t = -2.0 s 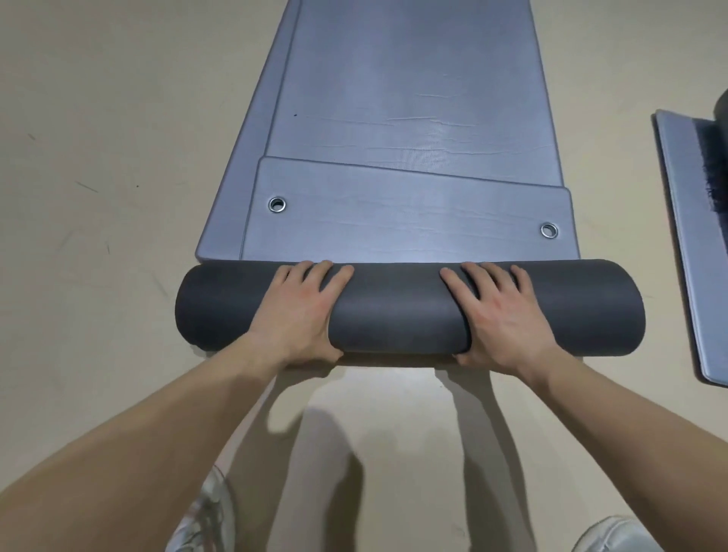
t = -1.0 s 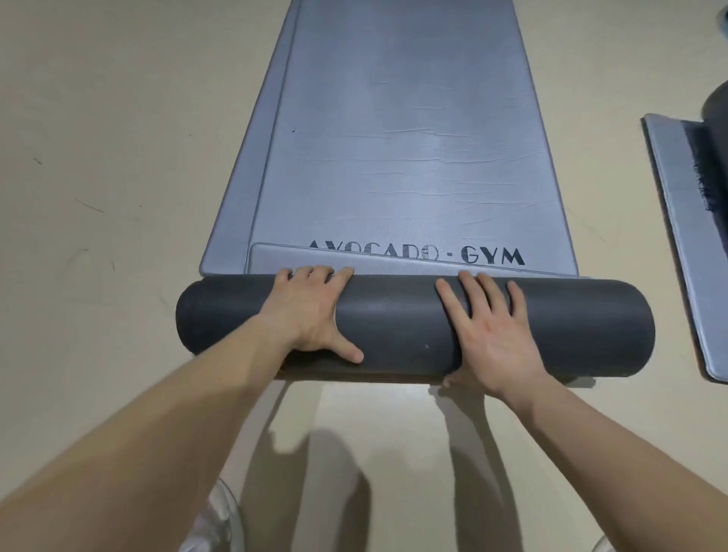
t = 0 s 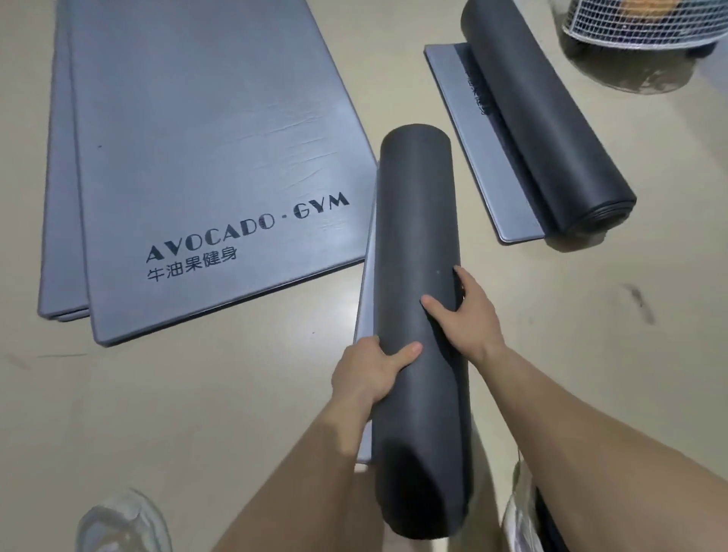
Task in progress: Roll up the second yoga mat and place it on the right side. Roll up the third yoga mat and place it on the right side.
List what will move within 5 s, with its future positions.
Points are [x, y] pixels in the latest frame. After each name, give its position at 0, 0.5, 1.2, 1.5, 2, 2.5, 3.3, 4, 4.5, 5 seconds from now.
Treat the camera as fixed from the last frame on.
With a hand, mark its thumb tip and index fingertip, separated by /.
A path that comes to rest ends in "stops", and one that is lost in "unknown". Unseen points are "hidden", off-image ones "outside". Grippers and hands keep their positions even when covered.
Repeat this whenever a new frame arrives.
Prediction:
gray yoga mat: [419, 319] [432, 298] [464, 144] [455, 146] [465, 126] stops
gray yoga mat: [210, 131] [210, 131] [210, 131] [210, 131] [210, 131] [210, 131] [213, 150] [247, 204] [246, 218] [266, 251]
left hand: [423, 344]/[395, 353] [450, 314]/[390, 298] [483, 126]/[449, 135] [466, 149]/[447, 149] [317, 273]/[293, 251] [217, 322]/[195, 271] [156, 335]/[161, 328] [223, 348]/[198, 328] [211, 368]/[200, 370] [199, 312]/[188, 318]
right hand: [423, 298]/[451, 269] [454, 308]/[482, 286] [482, 121]/[505, 112] [476, 131]/[498, 116] [391, 230]/[395, 209] [296, 296]/[284, 260] [284, 277]/[303, 279] [303, 321]/[312, 289] [300, 332]/[312, 319] [284, 288]/[306, 282]

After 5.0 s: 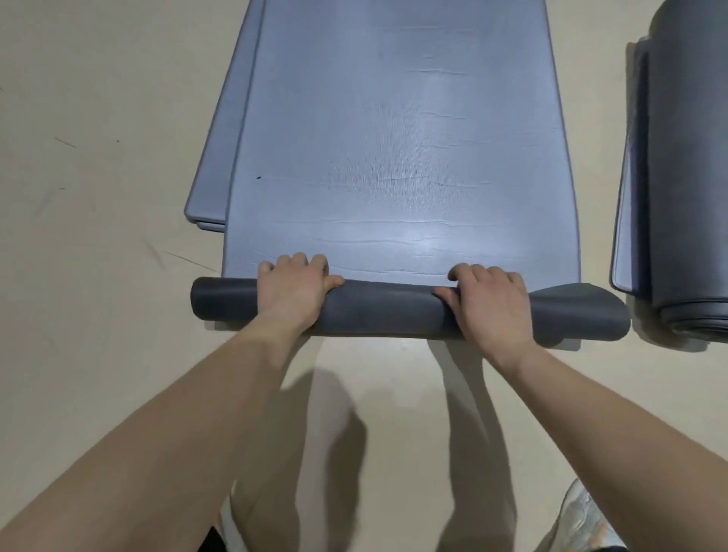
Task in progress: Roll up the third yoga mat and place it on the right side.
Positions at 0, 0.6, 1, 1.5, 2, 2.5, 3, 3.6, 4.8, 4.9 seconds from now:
gray yoga mat: [400, 228] [400, 243] [397, 248] [401, 254] [401, 238] [399, 234] [403, 266] [410, 240] [408, 248] [406, 246]
left hand: [335, 273]/[318, 274] [349, 314]/[346, 264] [347, 308]/[334, 286] [340, 269]/[326, 275] [362, 301]/[349, 235] [343, 299]/[357, 244] [353, 329]/[342, 279] [346, 321]/[351, 237] [364, 320]/[356, 231] [360, 304]/[356, 218]
right hand: [439, 287]/[459, 287] [447, 322]/[458, 269] [445, 324]/[449, 294] [435, 353]/[466, 289] [435, 315]/[453, 248] [441, 301]/[439, 236] [428, 362]/[436, 283] [441, 318]/[450, 226] [443, 325]/[443, 234] [451, 320]/[446, 238]

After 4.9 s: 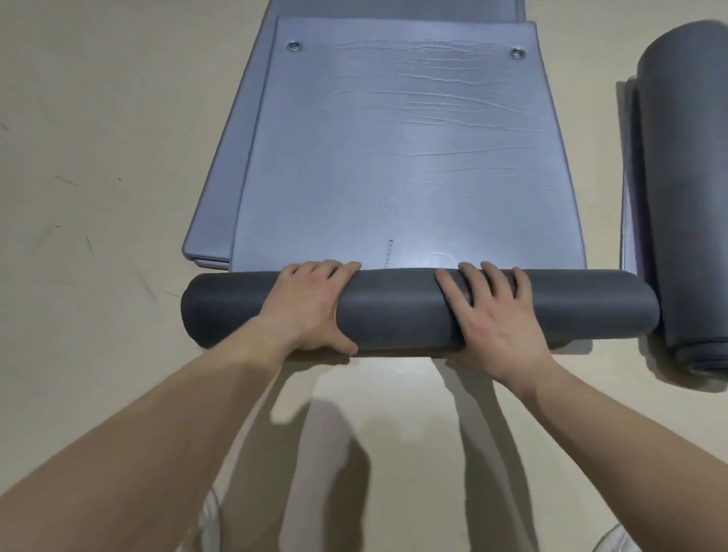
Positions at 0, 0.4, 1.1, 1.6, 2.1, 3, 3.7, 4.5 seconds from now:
gray yoga mat: [407, 279] [408, 285] [406, 285] [405, 342] [406, 308] [407, 365] [403, 296] [401, 327]
left hand: [361, 346]/[357, 255] [353, 360]/[360, 277] [363, 366]/[357, 270] [360, 432]/[347, 327] [363, 376]/[338, 282] [349, 436]/[347, 343] [359, 361]/[358, 258] [361, 388]/[366, 279]
right hand: [457, 360]/[449, 275] [453, 361]/[430, 280] [446, 389]/[445, 284] [455, 435]/[434, 342] [439, 396]/[432, 277] [451, 465]/[446, 351] [445, 353]/[434, 259] [437, 390]/[428, 276]

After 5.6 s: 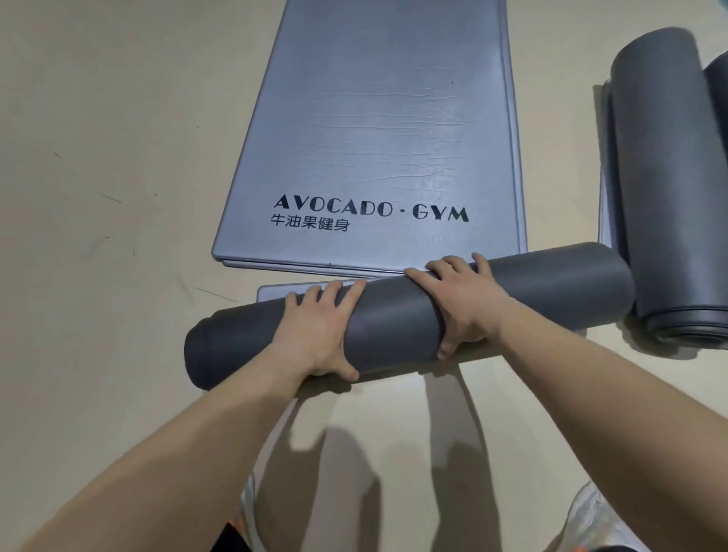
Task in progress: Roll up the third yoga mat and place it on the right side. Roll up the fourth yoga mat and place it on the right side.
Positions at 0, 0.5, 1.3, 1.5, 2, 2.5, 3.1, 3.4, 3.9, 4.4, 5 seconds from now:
gray yoga mat: [404, 319] [463, 374] [581, 251] [592, 211] [598, 189] stops
gray yoga mat: [383, 114] [383, 114] [383, 114] [383, 114] [383, 114] [383, 114] [380, 136] [376, 162] [374, 192] [374, 198] [372, 247]
left hand: [359, 381]/[358, 277] [457, 460]/[415, 371] [609, 259]/[554, 235] [609, 215]/[563, 193] [436, 265]/[430, 242] [322, 266]/[323, 234] [292, 304]/[292, 310] [296, 275]/[290, 271] [318, 327]/[301, 286] [306, 331]/[290, 327] [322, 285]/[302, 281]
right hand: [437, 358]/[410, 265] [507, 392]/[535, 342] [607, 278]/[636, 252] [600, 254]/[630, 226] [502, 261]/[497, 238] [441, 270]/[436, 250] [447, 305]/[446, 310] [451, 276]/[447, 272] [414, 332]/[434, 289] [422, 336]/[445, 341] [398, 335]/[425, 301]

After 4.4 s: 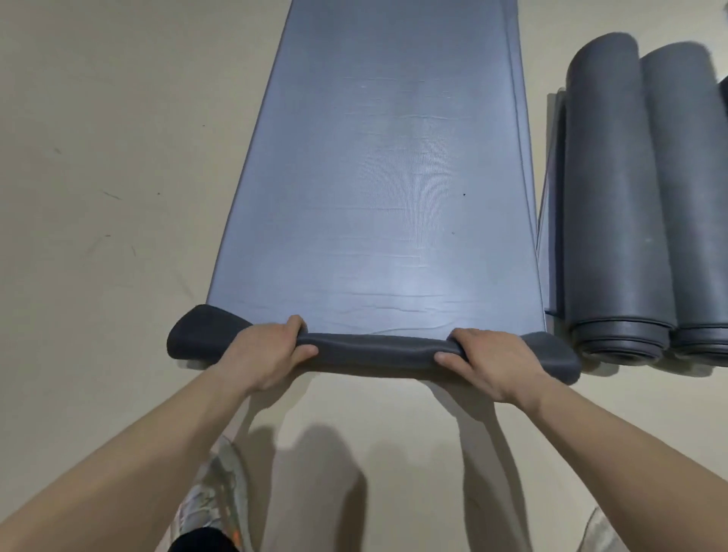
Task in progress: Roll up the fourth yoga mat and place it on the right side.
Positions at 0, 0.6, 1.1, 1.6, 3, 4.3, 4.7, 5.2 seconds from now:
gray yoga mat: [384, 205] [379, 254] [376, 265] [379, 299] [378, 296] [376, 301] [376, 278] [371, 254]
left hand: [314, 342]/[297, 337] [331, 293]/[310, 289] [332, 338]/[325, 296] [329, 370]/[321, 326] [335, 392]/[324, 310] [331, 382]/[328, 309] [339, 361]/[327, 272] [333, 319]/[321, 240]
right hand: [436, 350]/[458, 355] [409, 347]/[437, 312] [411, 333]/[434, 303] [427, 376]/[435, 343] [428, 382]/[414, 318] [420, 379]/[407, 307] [412, 336]/[402, 278] [414, 306]/[405, 237]

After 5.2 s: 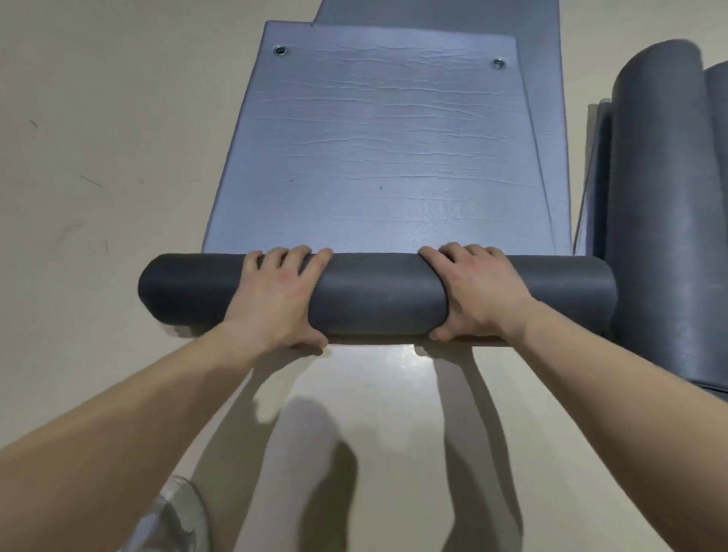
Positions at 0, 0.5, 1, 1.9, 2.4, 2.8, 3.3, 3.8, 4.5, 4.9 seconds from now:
gray yoga mat: [379, 267] [360, 322] [357, 278] [352, 308] [352, 275] [353, 345] [352, 277] [364, 358] [366, 288] [394, 314]
left hand: [331, 348]/[324, 252] [310, 413]/[306, 320] [310, 354]/[302, 260] [326, 399]/[294, 290] [315, 344]/[304, 257] [304, 406]/[311, 318] [315, 312]/[289, 215] [301, 426]/[305, 319] [309, 340]/[306, 227] [401, 356]/[354, 285]
right hand: [428, 340]/[423, 256] [420, 440]/[410, 320] [405, 361]/[403, 272] [395, 383]/[388, 269] [396, 339]/[378, 254] [403, 465]/[400, 331] [398, 343]/[389, 244] [405, 421]/[392, 310] [423, 363]/[416, 247] [468, 255]/[472, 229]

